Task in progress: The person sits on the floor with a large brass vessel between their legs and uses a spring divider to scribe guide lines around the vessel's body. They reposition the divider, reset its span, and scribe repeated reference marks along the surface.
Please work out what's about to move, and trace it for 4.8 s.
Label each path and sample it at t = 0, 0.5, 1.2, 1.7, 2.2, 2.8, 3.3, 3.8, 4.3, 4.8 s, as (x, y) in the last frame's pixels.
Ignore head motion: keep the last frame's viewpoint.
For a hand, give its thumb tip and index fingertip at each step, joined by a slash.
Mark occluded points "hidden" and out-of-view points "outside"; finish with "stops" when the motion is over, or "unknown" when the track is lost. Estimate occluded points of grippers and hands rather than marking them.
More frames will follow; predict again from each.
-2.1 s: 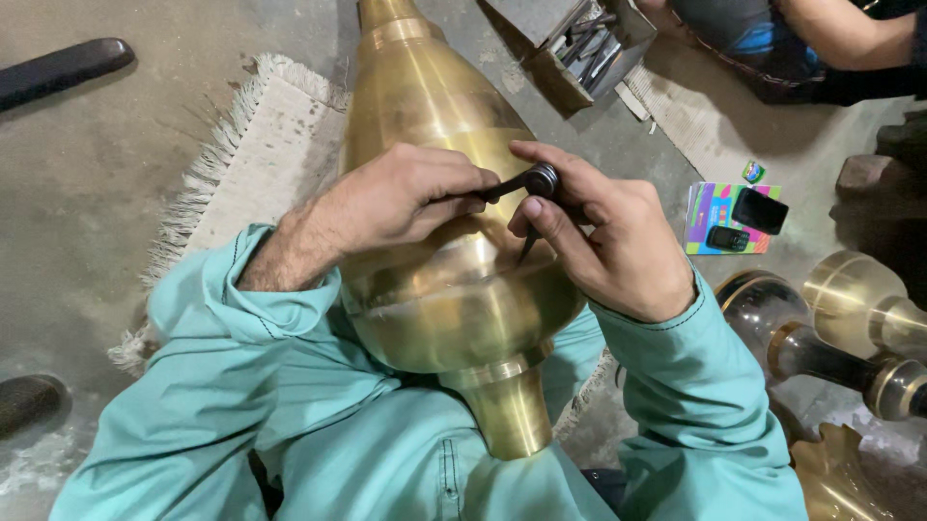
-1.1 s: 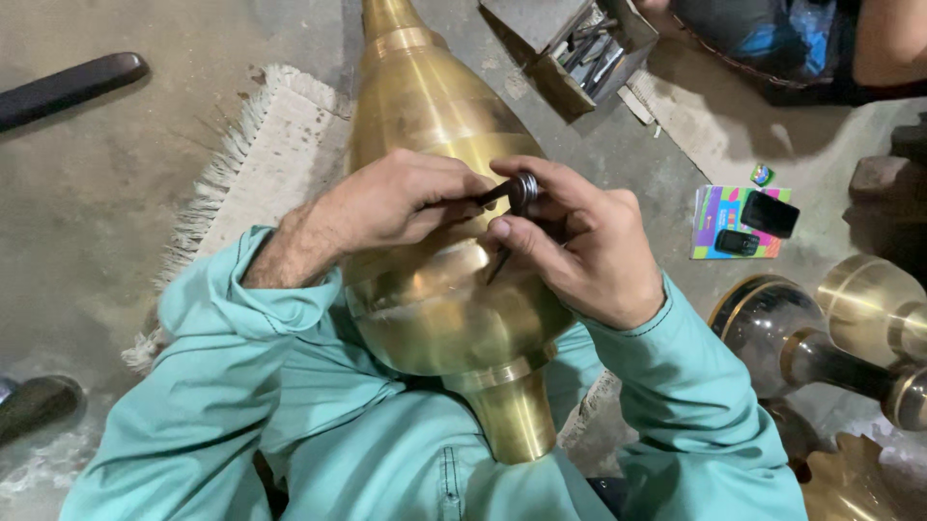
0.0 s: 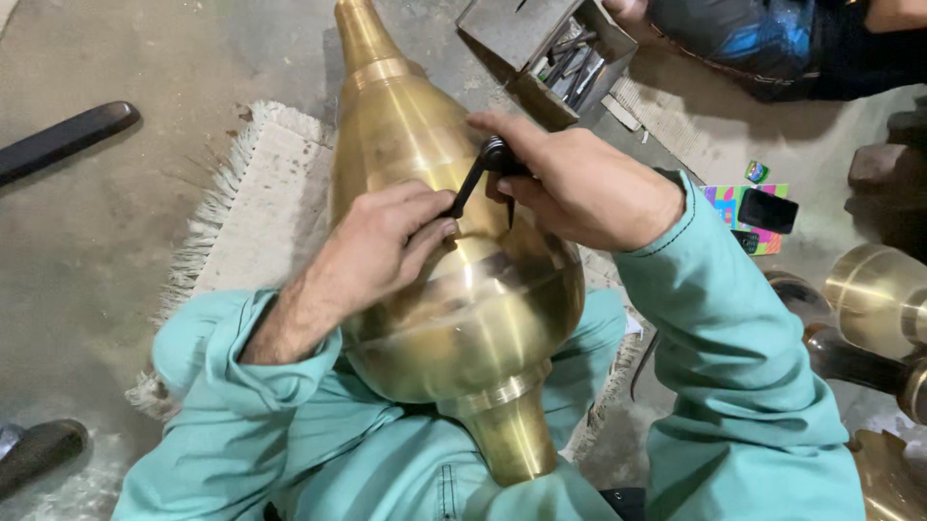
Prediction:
dark metal divider: (490, 164) (472, 160) (476, 177) (499, 206) (495, 188) (492, 188) (491, 179) (474, 181) (475, 169) (475, 171)
right hand: (503, 189)/(471, 117) (505, 188)/(478, 117) (519, 211)/(491, 142) (544, 225)/(513, 172) (525, 221)/(506, 154) (525, 213)/(496, 154) (515, 204)/(486, 142) (492, 203)/(475, 155) (497, 193)/(478, 137) (498, 192)/(480, 135)

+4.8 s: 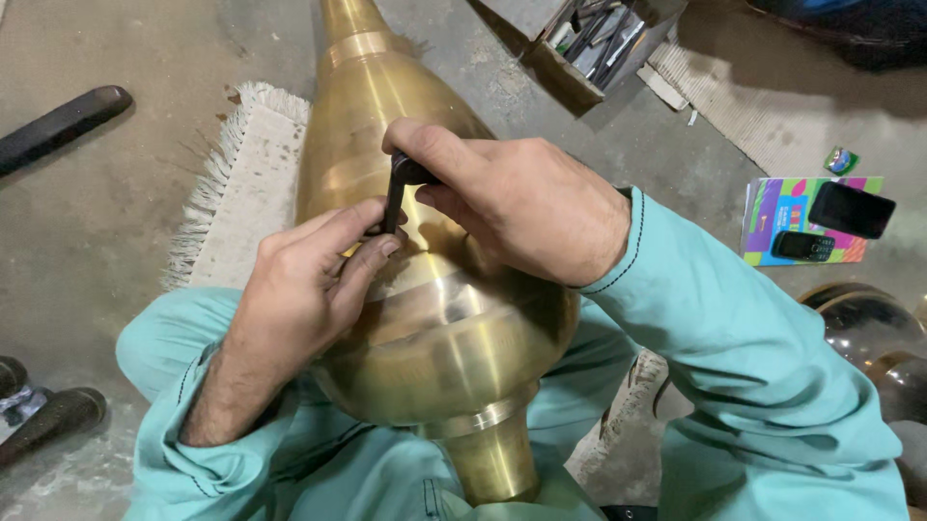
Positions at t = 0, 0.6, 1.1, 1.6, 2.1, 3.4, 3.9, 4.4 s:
dark metal divider: (403, 178) (404, 220) (392, 212) (392, 196) (402, 175) (398, 177) (535, 169) (630, 181)
left hand: (390, 248)/(386, 209) (388, 268)/(386, 227) (383, 260)/(384, 217) (386, 254)/(384, 221) (392, 251)/(380, 210) (386, 253)/(377, 214) (481, 214)/(498, 182) (558, 208)/(574, 192)
right hand: (428, 207)/(393, 136) (460, 272)/(401, 182) (467, 242)/(390, 156) (390, 220)/(370, 159) (404, 199)/(400, 156) (402, 199)/(406, 162) (563, 195)/(520, 122) (648, 193)/(629, 140)

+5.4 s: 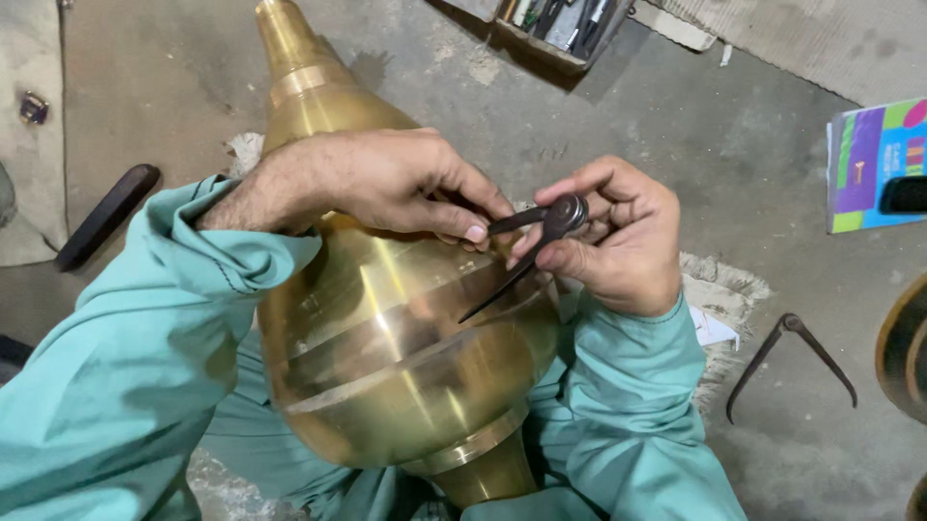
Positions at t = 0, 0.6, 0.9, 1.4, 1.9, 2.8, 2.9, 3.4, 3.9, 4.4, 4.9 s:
dark metal divider: (550, 226) (539, 248) (537, 247) (551, 187) (556, 199) (551, 196) (552, 194) (523, 236) (526, 236) (524, 237) (533, 201)
left hand: (477, 241)/(510, 219) (476, 251)/(514, 231) (474, 249)/(512, 227) (475, 236)/(503, 213) (474, 238)/(506, 214) (470, 233)/(501, 214) (471, 237)/(502, 216) (462, 244)/(494, 223) (463, 246)/(498, 224) (463, 244)/(495, 221) (462, 238)/(489, 218)
right hand: (546, 250)/(553, 195) (528, 272)/(544, 219) (525, 272)/(541, 220) (558, 203)/(546, 142) (566, 216)/(552, 170) (562, 214)/(549, 168) (563, 216)/(549, 167) (518, 263)/(536, 208) (516, 262)/(535, 209) (514, 262)/(534, 213) (536, 225)/(531, 169)

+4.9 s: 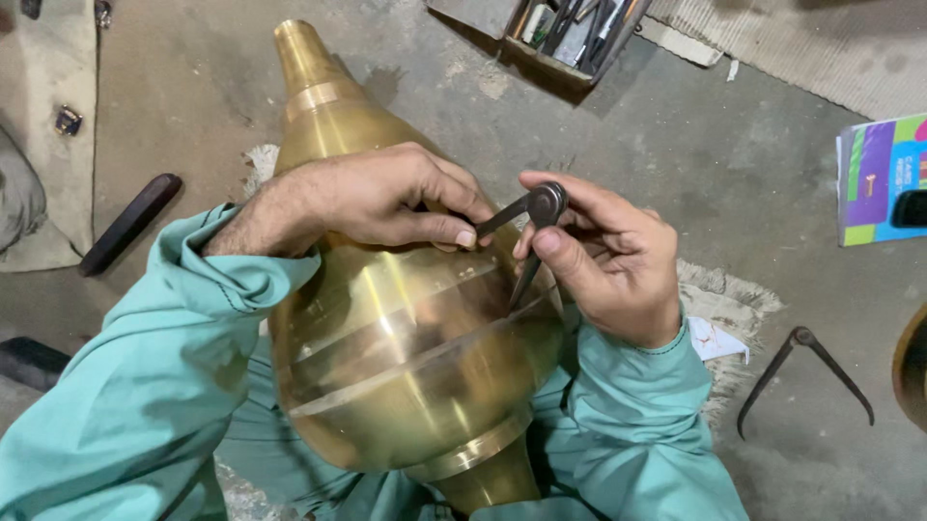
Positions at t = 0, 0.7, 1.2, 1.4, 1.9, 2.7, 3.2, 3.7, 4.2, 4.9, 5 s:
dark metal divider: (536, 213) (551, 208) (467, 224) (435, 208) (436, 225) (428, 239) (430, 231) (437, 230) (481, 191) (495, 181) (488, 190)
left hand: (466, 248)/(494, 229) (469, 248)/(490, 226) (454, 243)/(480, 238) (446, 229)/(462, 232) (439, 236)/(437, 231) (437, 240)/(445, 237) (439, 239)/(443, 234) (441, 238)/(448, 232) (438, 158)/(463, 141) (208, 354)/(202, 335) (215, 356)/(212, 335)
right hand: (538, 236)/(534, 182) (564, 227)/(551, 184) (467, 211)/(466, 202) (421, 186)/(430, 183) (404, 219)/(415, 209) (402, 227)/(414, 216) (404, 219)/(409, 200) (405, 214)/(416, 200) (487, 157)/(507, 158) (506, 153)/(494, 135) (496, 161)/(483, 140)

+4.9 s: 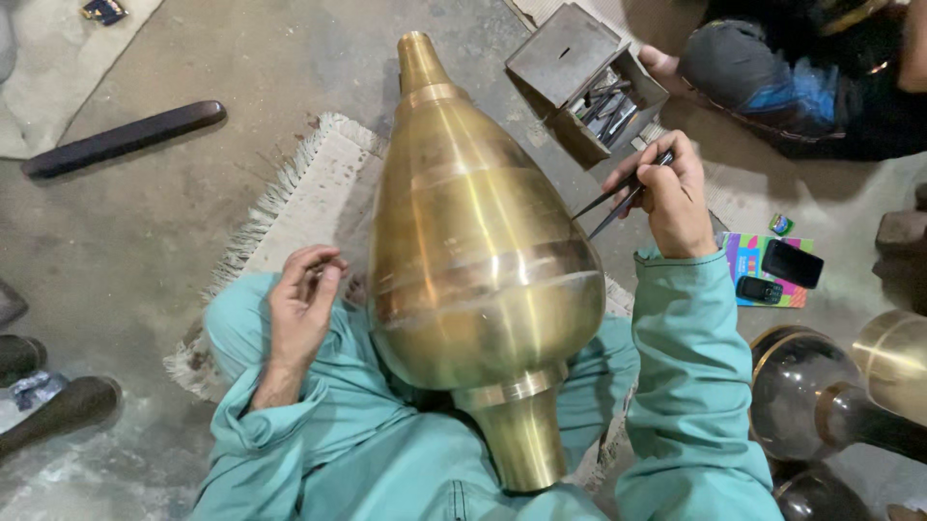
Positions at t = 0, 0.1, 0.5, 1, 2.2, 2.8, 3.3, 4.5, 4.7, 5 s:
dark metal divider: (633, 182) (633, 185) (640, 186) (617, 213) (526, 295) (523, 289) (517, 280) (526, 206) stops
left hand: (339, 261)/(338, 243) (352, 262)/(355, 244) (363, 254)/(362, 231) (377, 270)/(383, 247) (529, 343)/(512, 338) (525, 339)/(516, 332) (521, 328)/(521, 326) (481, 234)/(500, 203) stops
right hand: (649, 168)/(647, 156) (648, 169)/(646, 156) (646, 172)/(636, 152) (602, 214)/(610, 192) (509, 305)/(509, 289) (503, 302)/(504, 286) (495, 294)/(496, 279) (511, 207)/(517, 179) stops

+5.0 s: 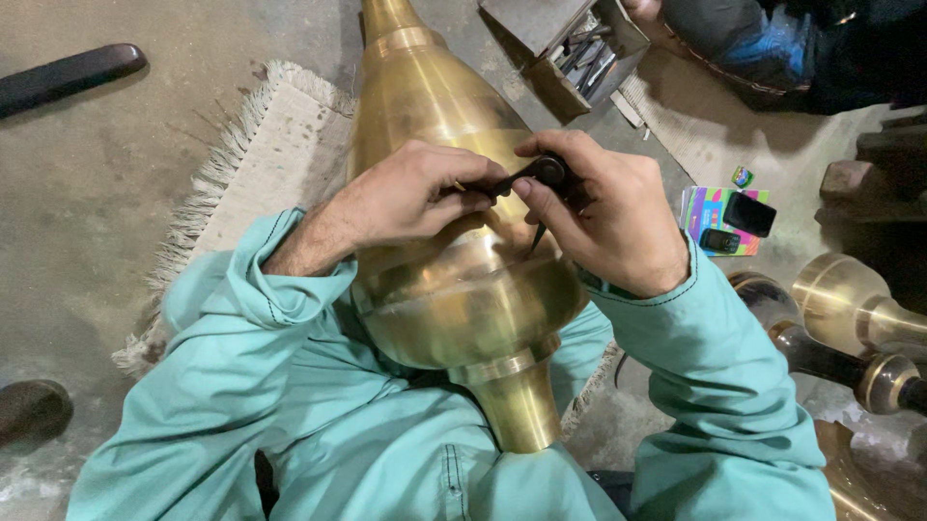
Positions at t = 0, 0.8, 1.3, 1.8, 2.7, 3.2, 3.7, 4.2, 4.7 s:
dark metal divider: (537, 179) (505, 228) (500, 228) (508, 202) (536, 184) (536, 186) (503, 223) (498, 224) (525, 168)
left hand: (482, 206)/(506, 177) (475, 226)/(507, 199) (470, 220)/(500, 196) (474, 224)/(496, 190) (484, 208)/(497, 184) (485, 207)/(497, 183) (474, 219)/(497, 198) (475, 222)/(494, 198) (482, 200)/(498, 160)
right hand: (523, 188)/(528, 147) (485, 245)/(490, 200) (477, 245)/(484, 198) (498, 224)/(494, 170) (536, 203)/(528, 144) (535, 205)/(529, 148) (483, 246)/(494, 200) (477, 247)/(490, 200) (521, 182)/(515, 157)

